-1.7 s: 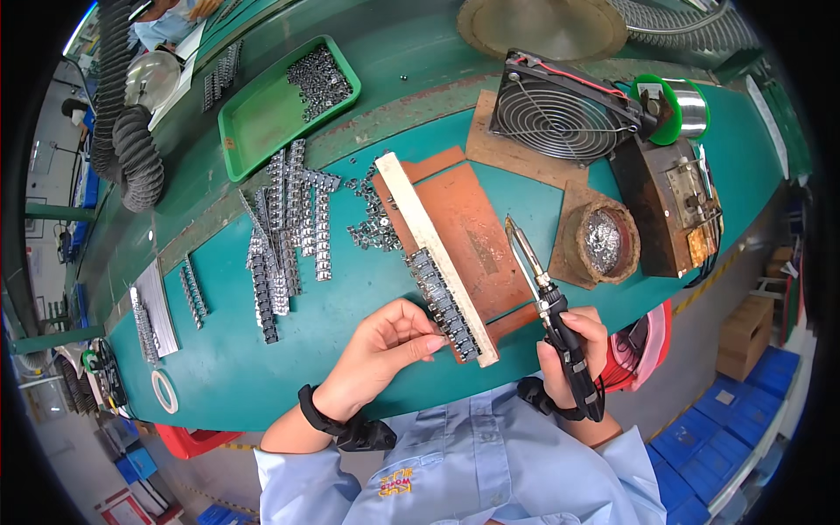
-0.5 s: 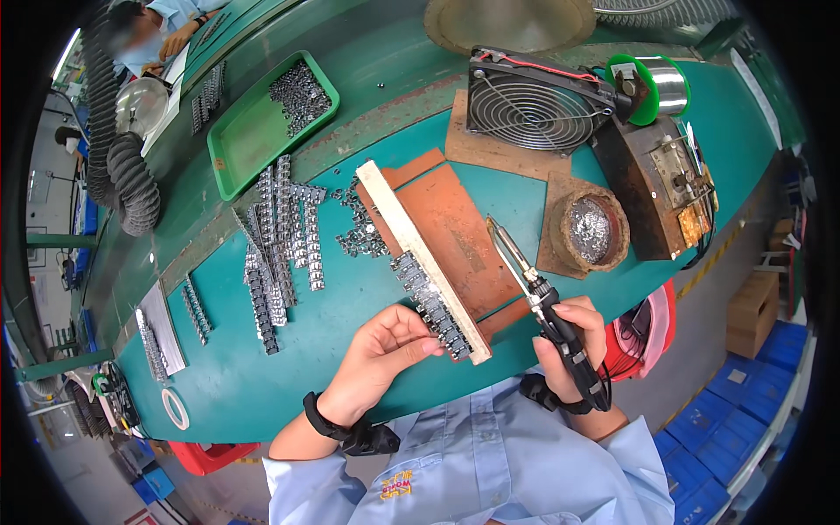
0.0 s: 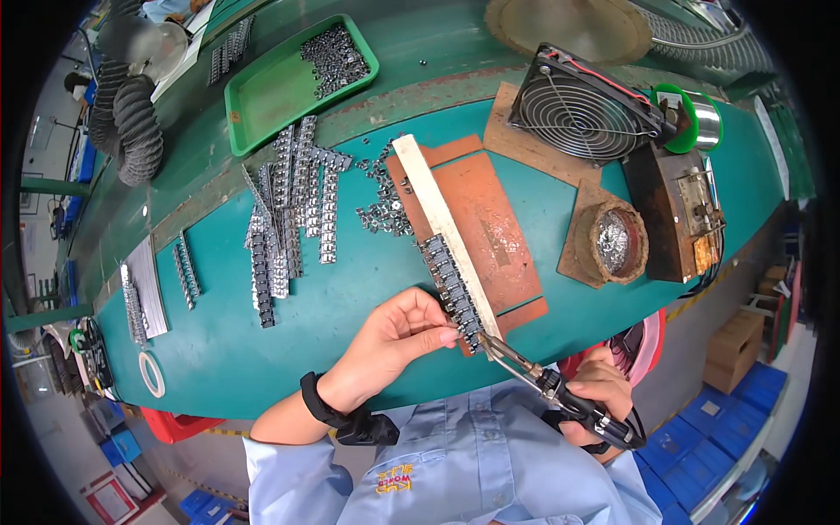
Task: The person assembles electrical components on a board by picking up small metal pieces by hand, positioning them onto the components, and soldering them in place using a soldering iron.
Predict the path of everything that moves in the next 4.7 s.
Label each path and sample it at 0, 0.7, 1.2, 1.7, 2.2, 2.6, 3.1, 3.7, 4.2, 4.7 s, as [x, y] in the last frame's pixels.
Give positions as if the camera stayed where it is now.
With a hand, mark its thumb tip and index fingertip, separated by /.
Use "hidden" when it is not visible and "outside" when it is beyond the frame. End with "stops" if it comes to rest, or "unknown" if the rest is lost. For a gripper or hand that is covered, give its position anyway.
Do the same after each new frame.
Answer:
black-handled soldering iron: [559, 392] [551, 384] [553, 385] [554, 385] [561, 314] [562, 315] [564, 317] [565, 315] [560, 378] [554, 374]
small metal piece: hidden hidden hidden hidden hidden hidden [403, 243] [423, 314] [459, 328] [464, 330]
left hand: [451, 333]/[440, 325] [457, 335]/[449, 324] [457, 334]/[447, 315] [455, 333]/[444, 313] [453, 335]/[445, 315] [392, 267]/[386, 254] [399, 259]/[397, 247] [418, 323]/[416, 316] [455, 337]/[452, 338] [455, 332]/[459, 340]
right hand: [555, 422]/[574, 386] [548, 416]/[563, 377] [554, 419]/[565, 378] [557, 420]/[568, 375] [554, 351]/[576, 302] [553, 351]/[574, 304] [555, 348]/[572, 303] [561, 352]/[573, 302] [558, 410]/[569, 365] [557, 408]/[563, 365]

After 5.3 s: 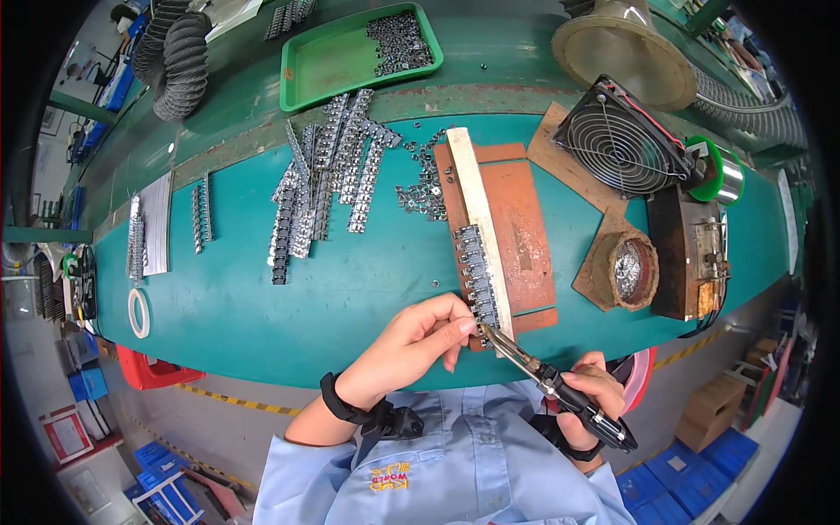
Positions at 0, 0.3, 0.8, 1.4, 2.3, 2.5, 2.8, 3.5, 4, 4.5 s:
black-handled soldering iron: [555, 385] [549, 388] [549, 386] [623, 355] [579, 316] [579, 317] [578, 317] [576, 317] [578, 320] [556, 396]
small metal piece: [434, 282] [434, 282] [434, 282] [434, 282] [434, 282] [436, 283] [464, 330] [473, 330] stops
left hand: [471, 322]/[470, 336] [471, 321]/[469, 337] [469, 322]/[469, 336] [470, 321]/[467, 336] [416, 296]/[412, 284] [424, 292]/[424, 282] [453, 333]/[449, 321] [461, 335]/[454, 321] [465, 335]/[455, 322] [472, 332]/[460, 322]
right hand: [555, 419]/[566, 376] [547, 423]/[562, 380] [546, 420]/[561, 378] [601, 374]/[636, 355] [561, 341]/[596, 307] [558, 340]/[596, 308] [560, 342]/[593, 306] [558, 343]/[591, 307] [560, 346]/[593, 308] [554, 425]/[573, 389]

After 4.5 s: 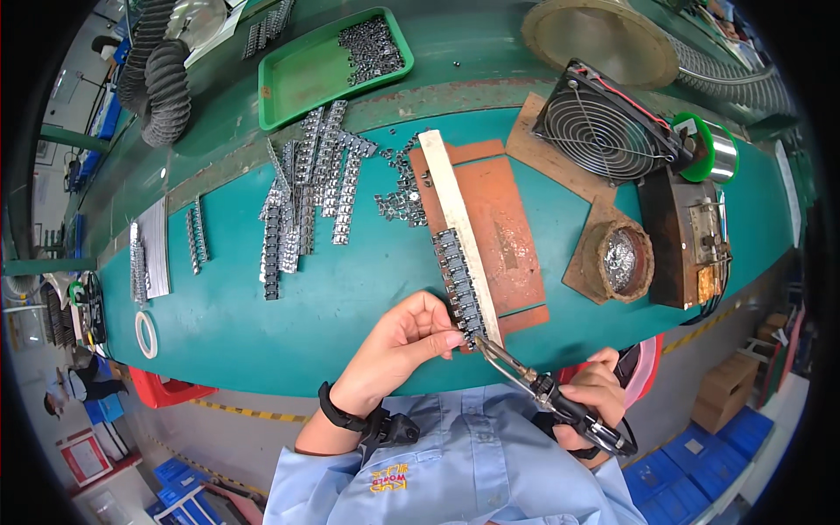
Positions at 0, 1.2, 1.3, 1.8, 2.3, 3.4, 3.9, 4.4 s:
black-handled soldering iron: [550, 395] [549, 394] [549, 394] [548, 394] [576, 307] [566, 313] stops
small metal piece: hidden hidden hidden hidden hidden hidden [388, 218] [413, 322]
left hand: [460, 336]/[448, 326] [461, 338]/[449, 328] [461, 338]/[449, 329] [461, 337]/[449, 328] [457, 335]/[446, 328] [379, 229]/[374, 220] [383, 229]/[378, 218] [407, 325]/[419, 317]
right hand: [549, 425]/[567, 387] [550, 424]/[561, 388] [549, 424]/[560, 388] [549, 423]/[561, 386] [565, 334]/[582, 294] [552, 340]/[575, 301] stops

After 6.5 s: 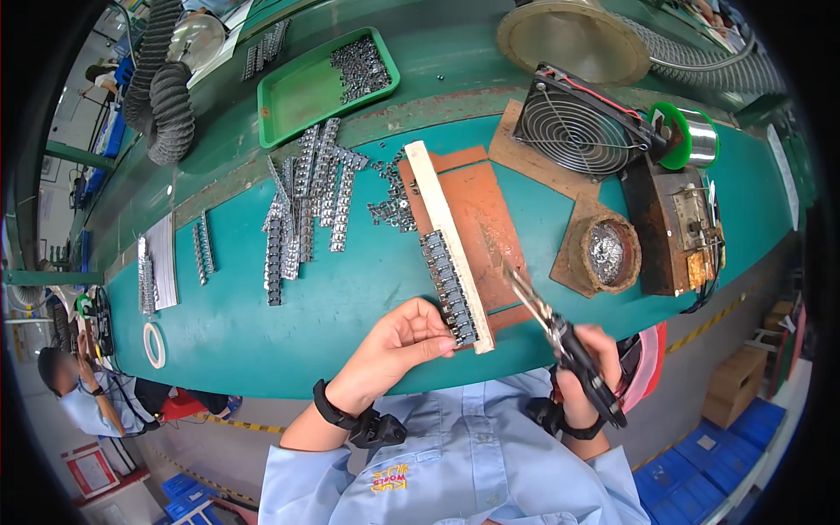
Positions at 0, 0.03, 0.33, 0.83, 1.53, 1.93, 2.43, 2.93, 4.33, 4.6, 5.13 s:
black-handled soldering iron: [563, 340] [564, 350] [545, 397] [541, 395] [544, 395] [545, 396] [615, 339] [516, 312] [534, 316] [537, 314] [542, 312]
strip of grey electrical components: [449, 289] [449, 289] [449, 289] [449, 289] [449, 289] [449, 289] [449, 289] [449, 289] [446, 264] [447, 256] [354, 252]
left hand: [449, 341]/[439, 328] [450, 342]/[439, 329] [450, 341]/[440, 330] [452, 341]/[440, 332] [453, 342]/[441, 333] [453, 342]/[439, 334] [453, 341]/[441, 332] [449, 340]/[443, 329] [459, 320]/[431, 288] [458, 305]/[418, 265] [352, 316]/[339, 293]
right hand: [554, 369]/[575, 328] [559, 378]/[577, 336] [546, 428]/[556, 388] [540, 422]/[551, 385] [547, 430]/[557, 386] [543, 425]/[553, 388] [596, 357]/[625, 333] [493, 344]/[506, 329] [505, 342]/[521, 335] [507, 343]/[522, 335] [519, 337]/[533, 326]

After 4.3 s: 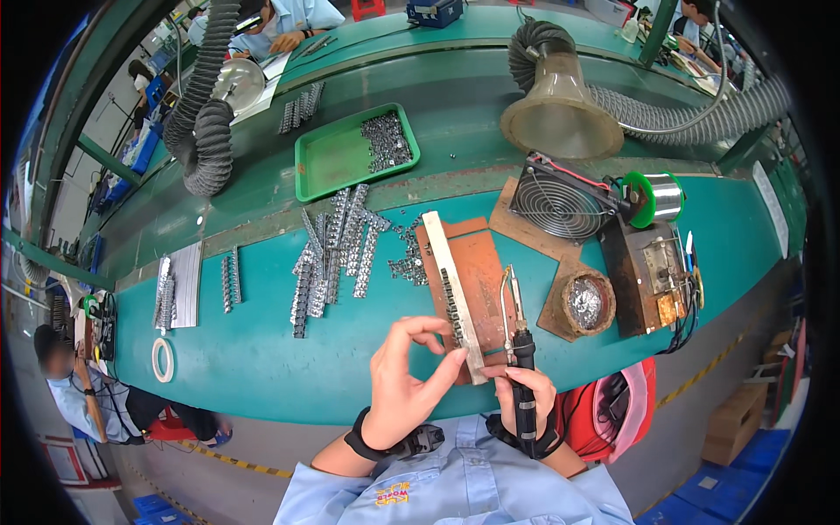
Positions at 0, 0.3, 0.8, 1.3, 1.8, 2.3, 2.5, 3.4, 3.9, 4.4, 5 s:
strip of grey electrical components: [453, 308] [454, 301] [384, 292] [247, 275] stops
strip of grey electrical components: hidden hidden hidden hidden [326, 252] [358, 255] [423, 306] [452, 331] stops
left hand: [461, 352]/[441, 325] [461, 339]/[432, 305] [374, 345]/[367, 324] [249, 285]/[238, 277] [319, 223]/[308, 228] [348, 263]/[352, 251] [406, 316]/[422, 307] [453, 332]/[444, 325] [452, 333]/[440, 322] [452, 318]/[437, 313] [454, 296]/[441, 307]

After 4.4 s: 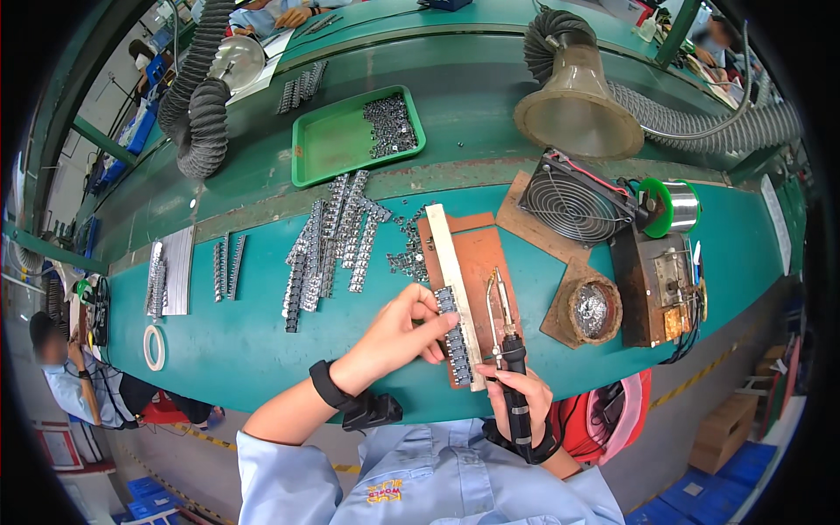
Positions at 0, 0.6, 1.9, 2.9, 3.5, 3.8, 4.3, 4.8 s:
black-handled soldering iron: [513, 360] [521, 353] [517, 356] [561, 323] [537, 307] stops
small metal piece: hidden hidden hidden [391, 262] [434, 305] stops
left hand: [453, 319]/[437, 312] [456, 296]/[442, 306] [450, 358]/[438, 357] [389, 277]/[387, 271] [424, 307]/[431, 304] [425, 309]/[431, 305] [430, 305]/[432, 294] [432, 305]/[433, 294]
right hand: [491, 381]/[503, 372] [498, 376]/[510, 366] [492, 372]/[504, 364] [533, 351]/[549, 332] [518, 342]/[533, 321] [517, 346]/[532, 323] stops

